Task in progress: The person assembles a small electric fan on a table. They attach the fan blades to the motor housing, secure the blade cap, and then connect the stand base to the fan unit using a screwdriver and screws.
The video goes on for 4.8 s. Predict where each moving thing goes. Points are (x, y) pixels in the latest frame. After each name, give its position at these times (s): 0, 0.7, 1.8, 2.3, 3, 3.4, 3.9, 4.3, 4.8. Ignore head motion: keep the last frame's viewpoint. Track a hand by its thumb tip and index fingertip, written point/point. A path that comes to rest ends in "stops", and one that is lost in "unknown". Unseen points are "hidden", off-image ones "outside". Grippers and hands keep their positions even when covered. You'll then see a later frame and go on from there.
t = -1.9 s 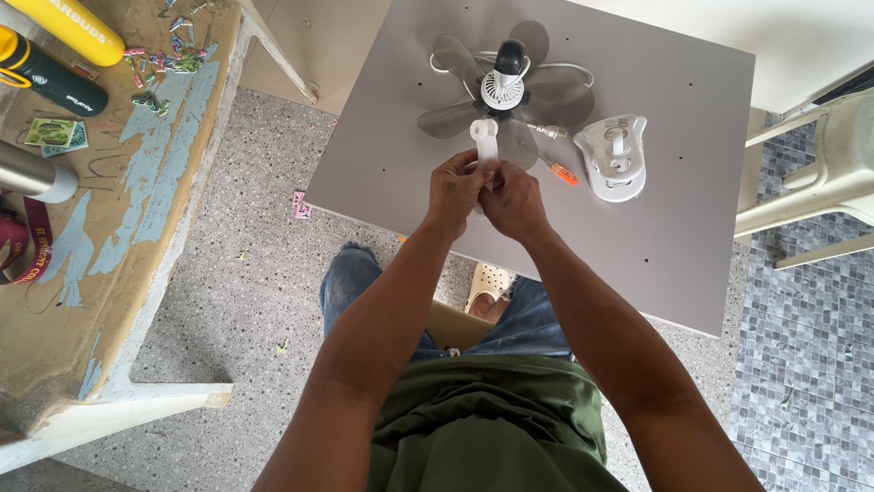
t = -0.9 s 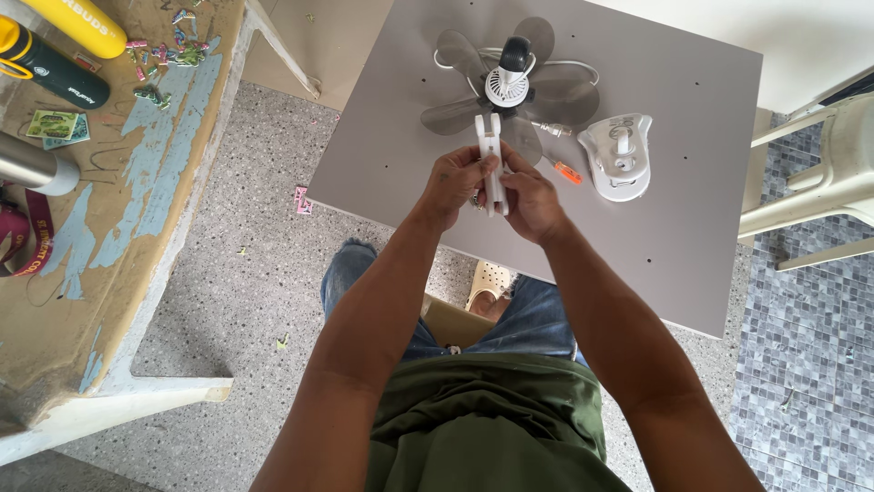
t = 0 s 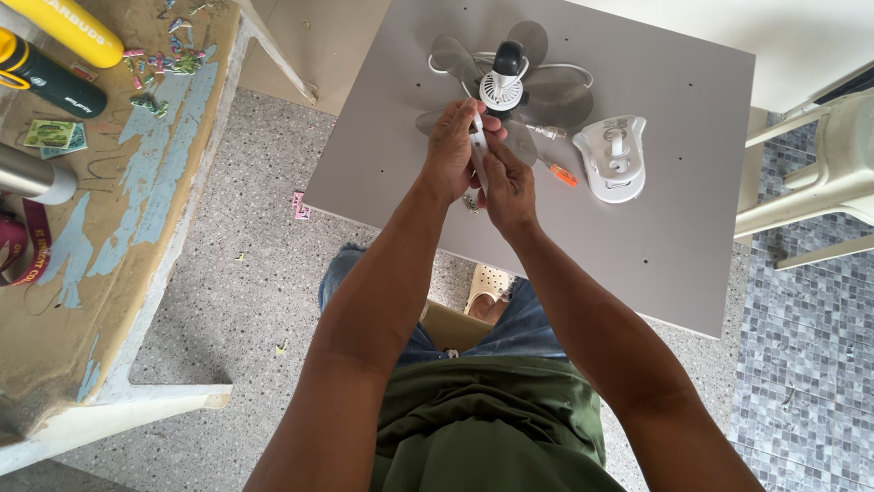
white plastic fan support arm: (479, 153) (472, 155) (483, 149) (470, 153) (469, 149) (469, 147) (471, 146) (469, 147) (450, 159)
left hand: (471, 100)/(482, 107) (455, 108)/(464, 108) (486, 142)/(493, 141) (476, 143)/(480, 142) (469, 144)/(479, 146) (470, 139)/(479, 141) (473, 135)/(480, 141) (458, 137)/(470, 143) (457, 147)/(460, 150)
right hand: (494, 156)/(481, 131) (470, 173)/(475, 143) (473, 184)/(487, 132) (478, 175)/(478, 137) (472, 189)/(474, 142) (471, 187)/(477, 136) (464, 184)/(474, 138) (477, 169)/(465, 142) (477, 181)/(480, 160)

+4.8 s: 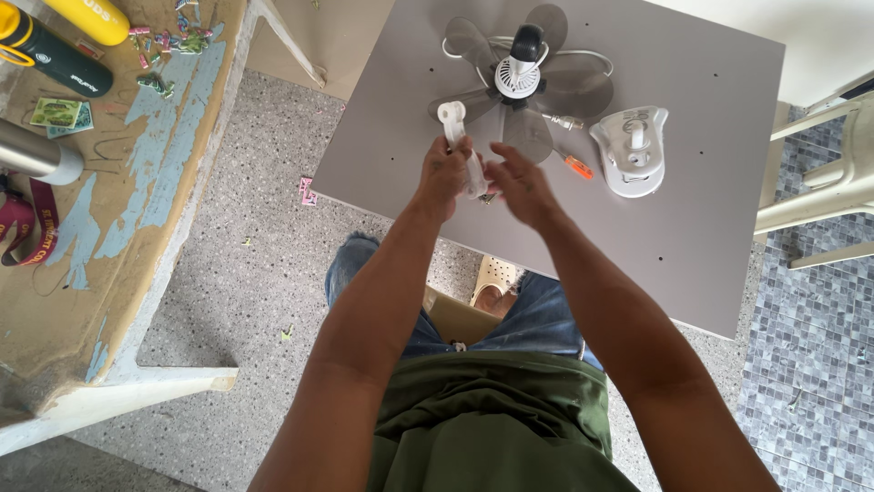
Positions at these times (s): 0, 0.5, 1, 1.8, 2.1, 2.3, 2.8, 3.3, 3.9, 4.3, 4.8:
white plastic fan support arm: (462, 148) (452, 176) (463, 173) (463, 179) (463, 178) (469, 168) (474, 162) (472, 163) (467, 163) (469, 164) (476, 161)
small metal screw: hidden hidden (500, 153) (502, 132) (498, 131) (501, 133) (500, 140) (495, 155) (489, 157) (493, 153) (497, 148)
left hand: (469, 135)/(472, 139) (462, 164)/(461, 167) (477, 174)/(464, 165) (457, 158)/(479, 175) (459, 155)/(482, 173) (480, 158)/(475, 164) (491, 169)/(473, 162) (485, 175)/(470, 160) (476, 174)/(462, 157) (476, 176)/(459, 158) (487, 174)/(465, 154)
right hand: (489, 171)/(492, 149) (495, 207)/(492, 201) (509, 153)/(505, 154) (515, 130)/(513, 131) (513, 128)/(509, 131) (510, 131)/(506, 132) (503, 143)/(504, 140) (500, 151)/(497, 132) (494, 160)/(495, 129) (495, 160)/(497, 142) (504, 152)/(509, 148)

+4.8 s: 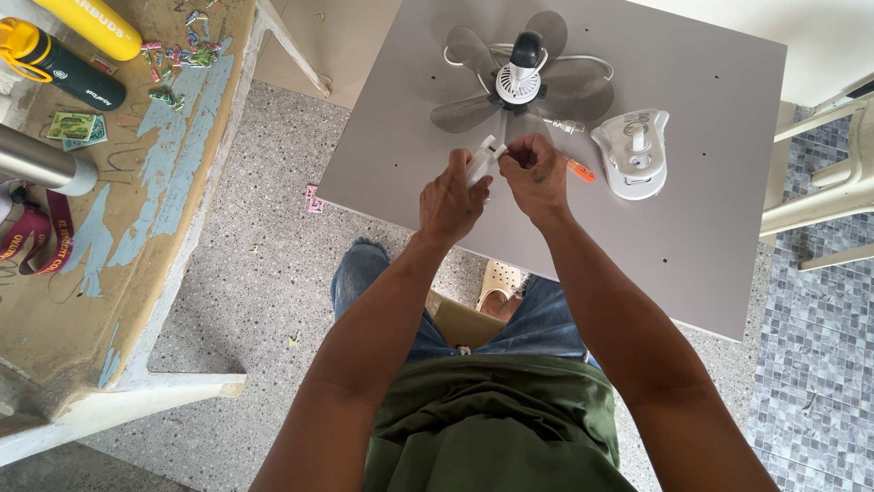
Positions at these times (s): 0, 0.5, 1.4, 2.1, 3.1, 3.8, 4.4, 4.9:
white plastic fan support arm: (478, 167) (484, 163) (493, 159) (496, 164) (510, 164) (549, 188) (511, 159) (421, 167)
white fan clip base: (632, 153) (632, 153) (632, 153) (632, 153) (632, 153) (637, 150) (610, 106) (441, 140)
left hand: (488, 180)/(467, 160) (496, 174)/(479, 148) (489, 173)/(492, 134) (500, 181)/(498, 141) (522, 179)/(508, 148) (569, 179)/(558, 160) (522, 134)/(521, 126) (425, 144)/(430, 133)
right hand: (505, 158)/(510, 154) (511, 156)/(512, 155) (509, 157)/(505, 156) (524, 156)/(519, 165) (560, 161)/(556, 160) (643, 161)/(636, 181) (626, 128)/(629, 157) (471, 157)/(483, 174)

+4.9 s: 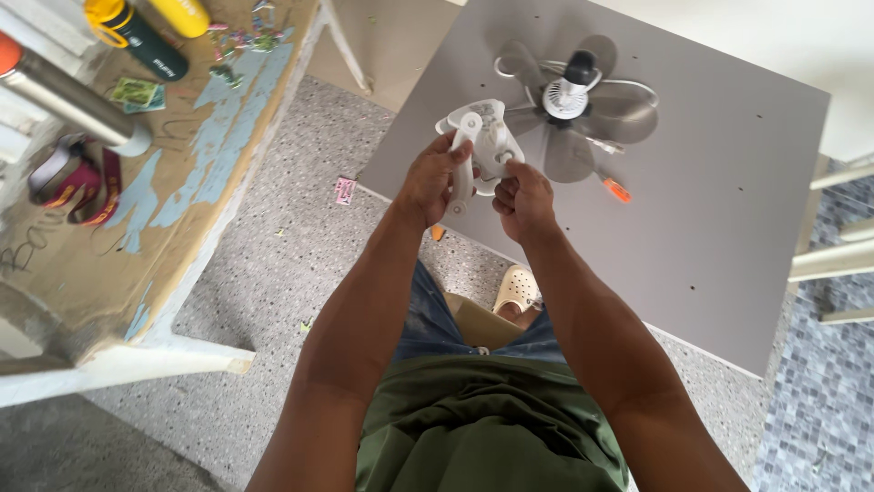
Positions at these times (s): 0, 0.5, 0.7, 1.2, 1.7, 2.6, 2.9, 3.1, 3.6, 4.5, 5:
white plastic fan support arm: (462, 165) (451, 192) (450, 186) (450, 187) (431, 176) (436, 183) (427, 182) (427, 187) (405, 156) (414, 145) (426, 187)
left hand: (469, 142)/(474, 133) (447, 156)/(463, 164) (454, 151)/(455, 155) (464, 159)/(440, 146) (441, 146)/(448, 155) (446, 158)/(452, 168) (435, 163)/(447, 173) (438, 168)/(446, 179) (382, 127)/(399, 133) (403, 112)/(411, 122) (443, 160)/(449, 182)
right hand: (510, 161)/(520, 179) (483, 168)/(483, 184) (481, 167)/(477, 182) (472, 170)/(472, 186) (478, 171)/(482, 187) (472, 170)/(480, 188) (474, 171)/(478, 187) (472, 174)/(478, 189) (471, 184)/(474, 194) (475, 181)/(480, 198) (480, 175)/(490, 192)

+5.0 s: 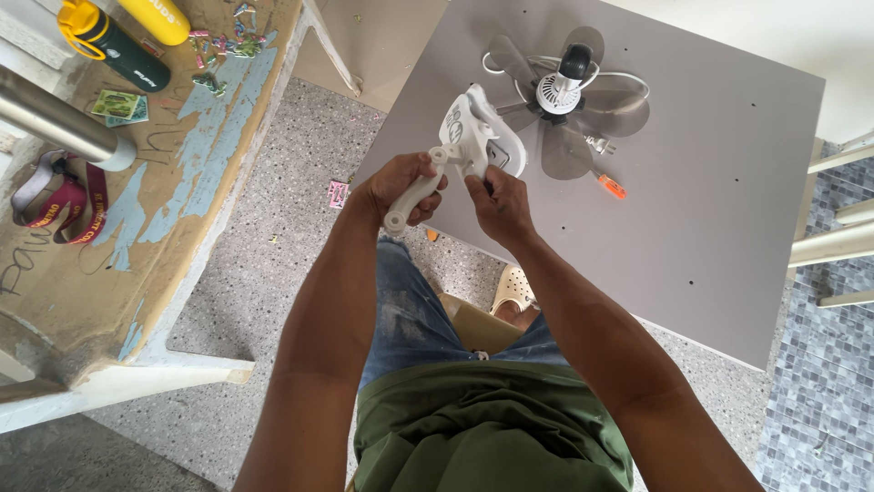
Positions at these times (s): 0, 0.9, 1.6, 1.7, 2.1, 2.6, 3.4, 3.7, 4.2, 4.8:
white plastic fan support arm: (415, 191) (439, 195) (463, 179) (462, 176) (457, 181) (456, 193) (452, 194) (440, 199) (447, 219) (445, 220)
white fan clip base: (481, 134) (473, 130) (469, 134) (468, 133) (465, 133) (475, 145) (465, 153) (446, 154) stops
left hand: (431, 164)/(438, 186) (460, 165)/(459, 174) (476, 180)/(457, 179) (477, 178)/(456, 177) (471, 185)/(450, 183) (467, 201)/(449, 193) (466, 200)/(445, 195) (454, 186)/(451, 196) (457, 197)/(454, 195) (459, 195)/(453, 194)
right hand: (469, 178)/(480, 194) (469, 186)/(475, 193) (485, 173)/(489, 159) (483, 173)/(487, 156) (494, 158)/(497, 141) (483, 146)/(490, 147) (467, 157)/(482, 146) (497, 163)/(480, 141) (466, 181)/(461, 143) (452, 183)/(453, 157)

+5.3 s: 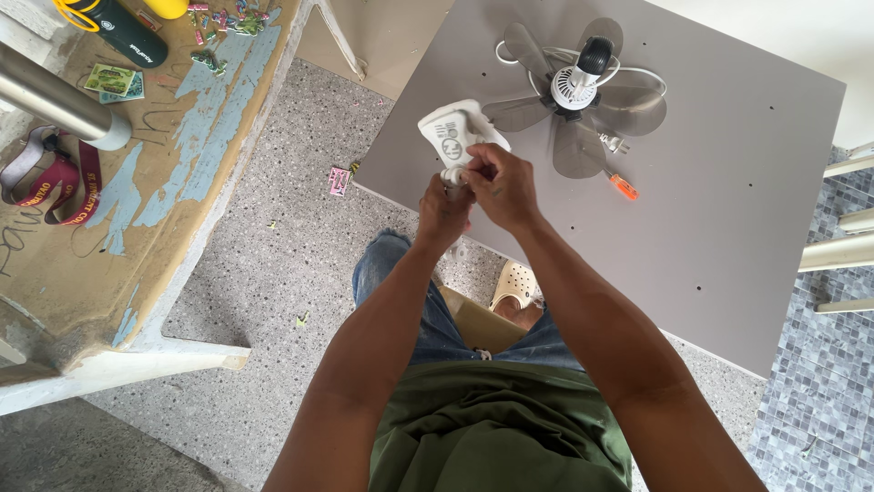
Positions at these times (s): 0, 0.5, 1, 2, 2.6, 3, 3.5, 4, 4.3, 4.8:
white plastic fan support arm: (452, 205) (465, 188) (477, 174) (492, 185) (489, 186) (474, 178) (478, 200) stops
white fan clip base: (460, 138) (473, 137) (487, 122) (505, 144) (502, 145) (479, 122) (495, 128) (503, 140) stops
left hand: (471, 181)/(459, 185) (479, 188)/(460, 182) (475, 190)/(464, 150) (497, 194)/(484, 188) (497, 195)/(481, 175) (490, 172)/(475, 145) (496, 179)/(485, 150) (502, 190)/(487, 163) (500, 193)/(487, 164) (497, 200)/(486, 163)
right hand: (464, 175)/(469, 153) (477, 173)/(480, 166) (489, 155)/(492, 152) (505, 177)/(500, 178) (505, 176)/(498, 176) (498, 156)/(490, 154) (509, 162)/(499, 163) (506, 172)/(500, 181) (504, 178)/(499, 184) (508, 183)/(487, 179)

